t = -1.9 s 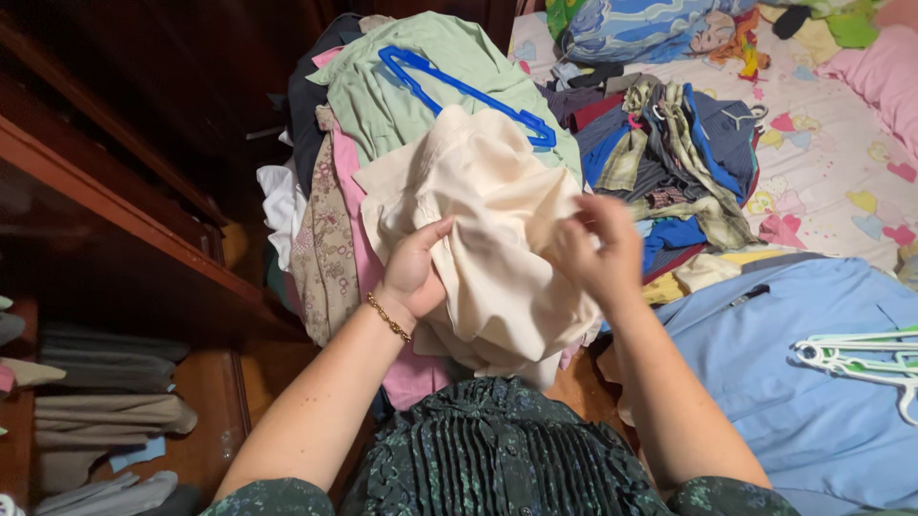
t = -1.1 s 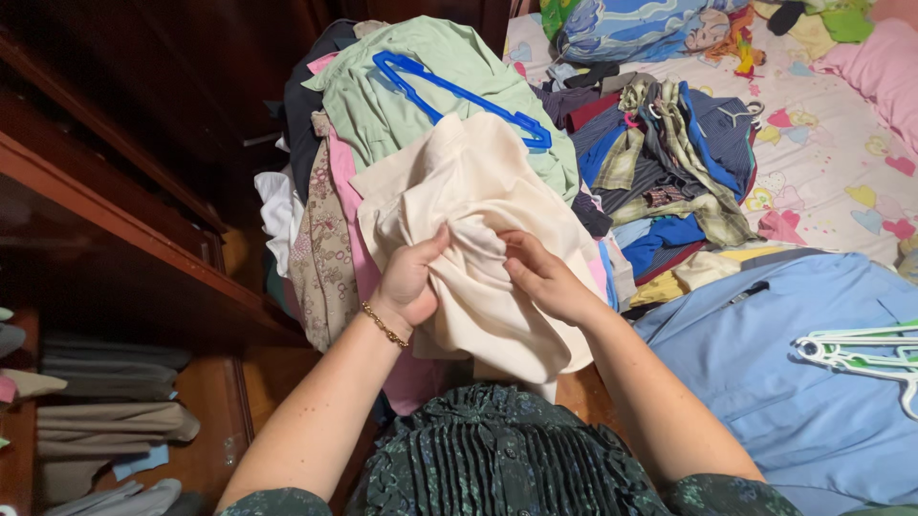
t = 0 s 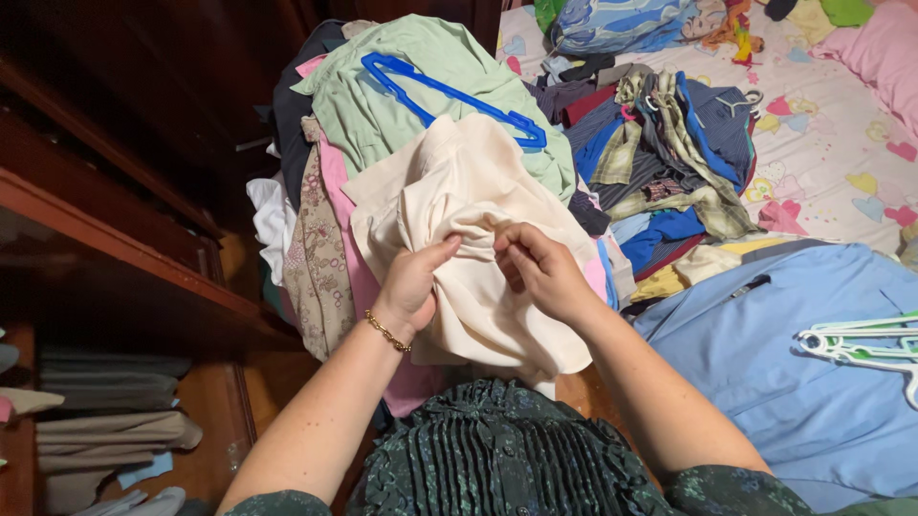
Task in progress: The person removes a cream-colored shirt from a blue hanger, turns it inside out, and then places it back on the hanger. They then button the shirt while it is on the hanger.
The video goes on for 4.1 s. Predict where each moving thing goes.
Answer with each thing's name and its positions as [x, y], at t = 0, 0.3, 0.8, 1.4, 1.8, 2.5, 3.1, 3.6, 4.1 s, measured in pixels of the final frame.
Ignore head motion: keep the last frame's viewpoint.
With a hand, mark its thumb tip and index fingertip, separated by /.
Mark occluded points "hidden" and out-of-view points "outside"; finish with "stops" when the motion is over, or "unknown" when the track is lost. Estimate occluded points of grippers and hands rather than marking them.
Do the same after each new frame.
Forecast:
left hand: [453, 242]/[465, 233] [469, 249]/[484, 239] [483, 256]/[489, 242] [493, 277]/[495, 250] [448, 240]/[469, 236] [508, 262]/[515, 248] [472, 251]/[497, 247] [490, 287]/[495, 268] [461, 247]/[483, 246]
right hand: [508, 250]/[498, 251] [515, 291]/[504, 274] [520, 240]/[513, 217] [502, 272]/[499, 251] [538, 272]/[527, 266] [520, 280]/[526, 273] [511, 303]/[504, 254] [519, 275]/[521, 260] [535, 280]/[539, 271]

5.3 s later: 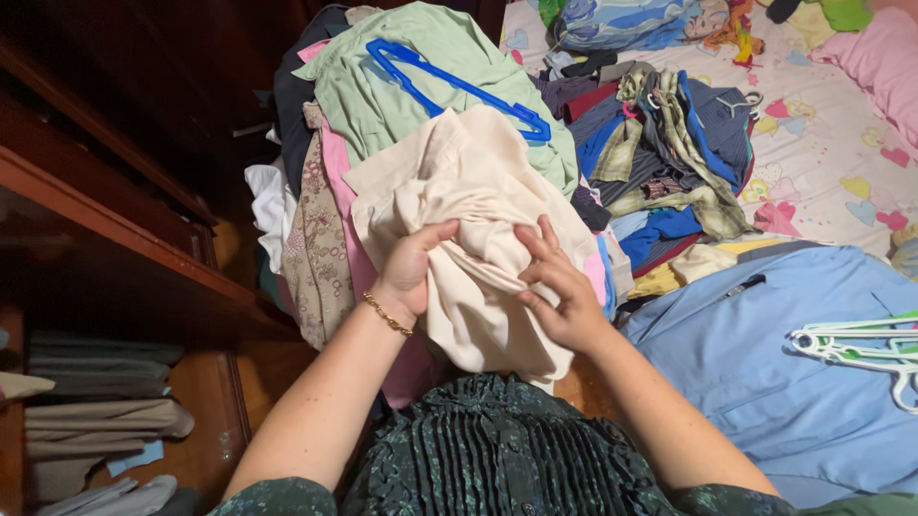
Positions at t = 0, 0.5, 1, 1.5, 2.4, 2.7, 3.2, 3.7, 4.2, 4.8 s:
cream button-up shirt: [480, 241] [473, 232] [472, 236] [474, 237] [477, 238] [480, 244] [479, 244] [486, 246] [469, 216] [475, 215]
left hand: [456, 226]/[481, 226] [497, 265]/[495, 244] [488, 246]/[487, 224] [496, 263]/[497, 243] [491, 268]/[481, 237] [459, 259]/[423, 259] [488, 246]/[479, 227] [481, 235]/[477, 224] [509, 266]/[524, 232] [510, 250]/[506, 244]
right hand: [521, 294]/[525, 284] [523, 277]/[522, 265] [551, 241]/[533, 246] [535, 248]/[541, 240] [593, 227]/[582, 218] [578, 226]/[575, 228] [569, 222]/[563, 208] [538, 295]/[539, 281] [532, 281]/[530, 270] [529, 275]/[538, 264]

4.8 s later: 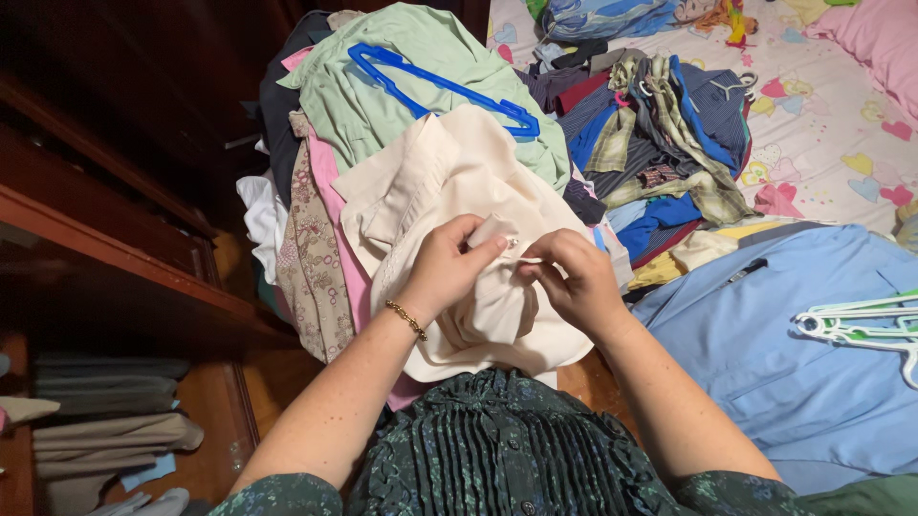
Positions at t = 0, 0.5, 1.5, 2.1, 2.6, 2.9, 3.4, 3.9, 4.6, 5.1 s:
cream button-up shirt: [466, 211] [465, 219] [464, 224] [463, 224] [463, 225] [463, 226] [463, 227] [460, 228] [466, 231] [503, 257]
left hand: [504, 243]/[499, 238] [506, 247]/[508, 260] [513, 258]/[514, 258] [508, 255]/[510, 255] [512, 258]/[512, 255] [511, 260]/[513, 256] [507, 258]/[516, 253] [510, 271]/[508, 257] [478, 263]/[488, 246] [430, 222]/[431, 215]
right hand: [524, 268]/[532, 256] [523, 255]/[525, 244] [527, 261]/[524, 256] [522, 258]/[517, 255] [522, 264]/[516, 258] [523, 263]/[517, 258] [526, 254]/[527, 250] [527, 255]/[528, 249] [482, 283]/[489, 222] [572, 261]/[566, 251]

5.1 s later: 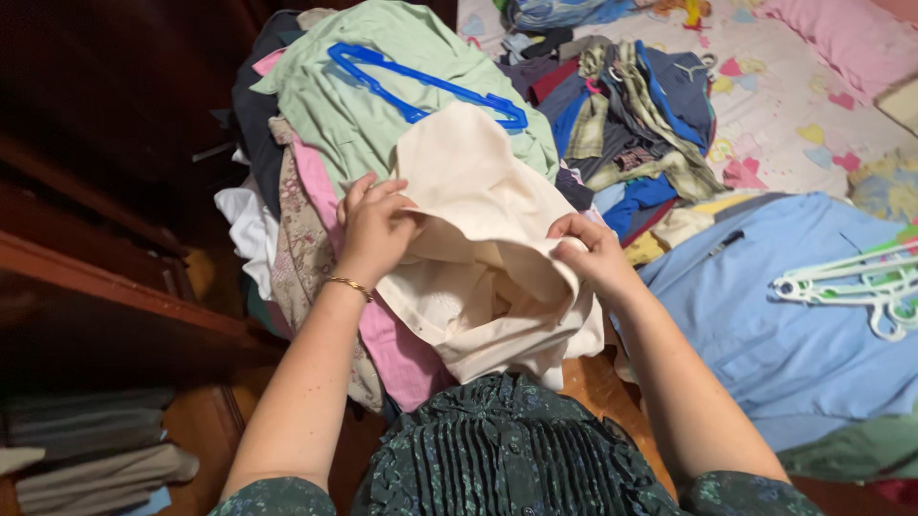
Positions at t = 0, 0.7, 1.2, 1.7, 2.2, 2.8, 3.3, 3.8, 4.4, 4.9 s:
cream button-up shirt: [488, 251] [492, 262] [492, 279] [484, 274] [480, 261] [482, 273] [482, 334] [493, 357] [458, 316] [444, 289]
left hand: [412, 221]/[413, 214] [438, 203]/[430, 214] [413, 286]/[434, 243] [414, 236]/[419, 226] [433, 266]/[426, 257] [478, 313]/[497, 316] [465, 346]/[490, 339] [489, 340]/[504, 332] [366, 284]/[362, 284] [336, 216]/[334, 215]
right hand: [555, 251]/[549, 241] [562, 278]/[551, 263] [596, 266]/[585, 230] [573, 229]/[572, 215] [531, 273]/[529, 250] [493, 290]/[477, 269] [531, 364]/[515, 358] [507, 395]/[480, 386] [512, 236]/[510, 245] [521, 234]/[508, 220]

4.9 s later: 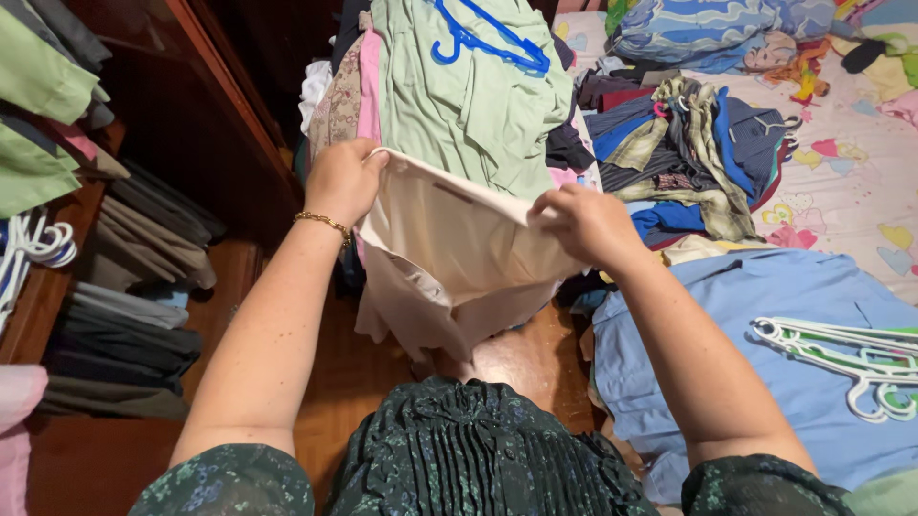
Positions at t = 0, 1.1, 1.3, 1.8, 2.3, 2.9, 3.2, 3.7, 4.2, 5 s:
cream button-up shirt: [459, 258] [476, 228] [472, 226] [455, 213] [443, 216] [429, 216] [424, 219] [429, 225] [443, 219] [465, 234]
blue plastic hanger: [485, 32] [485, 32] [485, 32] [479, 12] [461, 79] [424, 98] [425, 106] [406, 105] [444, 89] [505, 104]
left hand: [383, 156]/[381, 155] [414, 116]/[409, 108] [394, 97]/[388, 99] [380, 102]/[376, 106] [377, 90]/[368, 98] [376, 94]/[375, 91] [364, 112]/[360, 106] [352, 117]/[347, 112] [414, 121]/[406, 120] [384, 177]/[407, 204]
right hand: [550, 230]/[541, 213] [546, 133]/[551, 128] [554, 116]/[557, 121] [552, 78]/[540, 59] [549, 85]/[549, 77] [494, 114]/[491, 109] [505, 109]/[498, 110] [534, 123]/[539, 116] [481, 144]/[484, 137] [570, 127]/[576, 107]

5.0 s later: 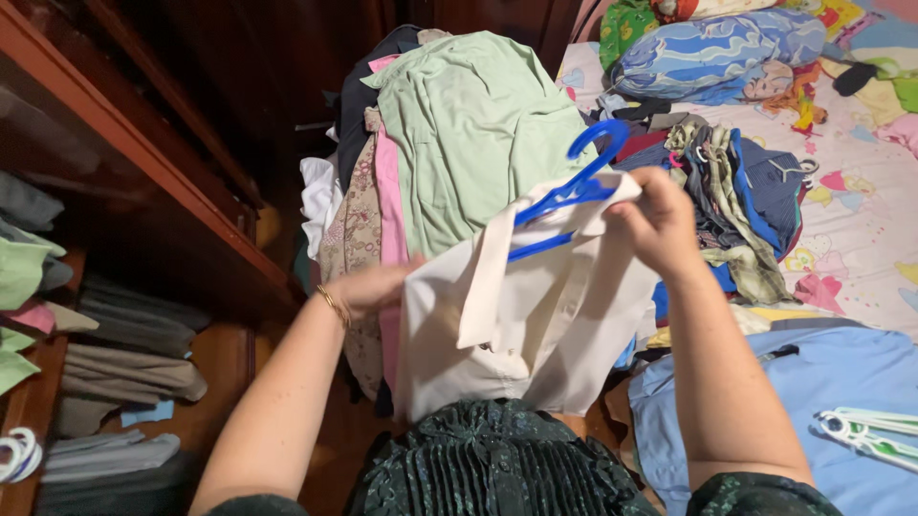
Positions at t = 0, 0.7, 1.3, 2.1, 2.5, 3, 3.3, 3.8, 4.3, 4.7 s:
cream button-up shirt: [514, 312] [507, 278] [497, 288] [471, 293] [475, 285] [481, 307] [482, 295] [477, 287] [473, 276] [468, 281]
blue plastic hanger: [567, 201] [633, 139] [503, 153] [477, 169] [458, 151] [469, 180] [463, 179] [464, 176] [460, 159] [460, 159]
left hand: [429, 259]/[449, 282] [377, 186]/[386, 189] [460, 190]/[425, 175] [442, 191]/[429, 178] [402, 172]/[397, 160] [425, 173]/[414, 187] [420, 168]/[419, 175] [406, 176]/[408, 165] [460, 256]/[447, 250] [459, 271]/[449, 250]
right hand: [613, 204]/[620, 187] [674, 161]/[686, 151] [559, 169]/[564, 155] [514, 199]/[537, 167] [501, 245]/[499, 210] [527, 175]/[533, 189] [518, 169]/[522, 184] [538, 157]/[532, 150] [531, 215]/[534, 212] [539, 231]/[535, 225]

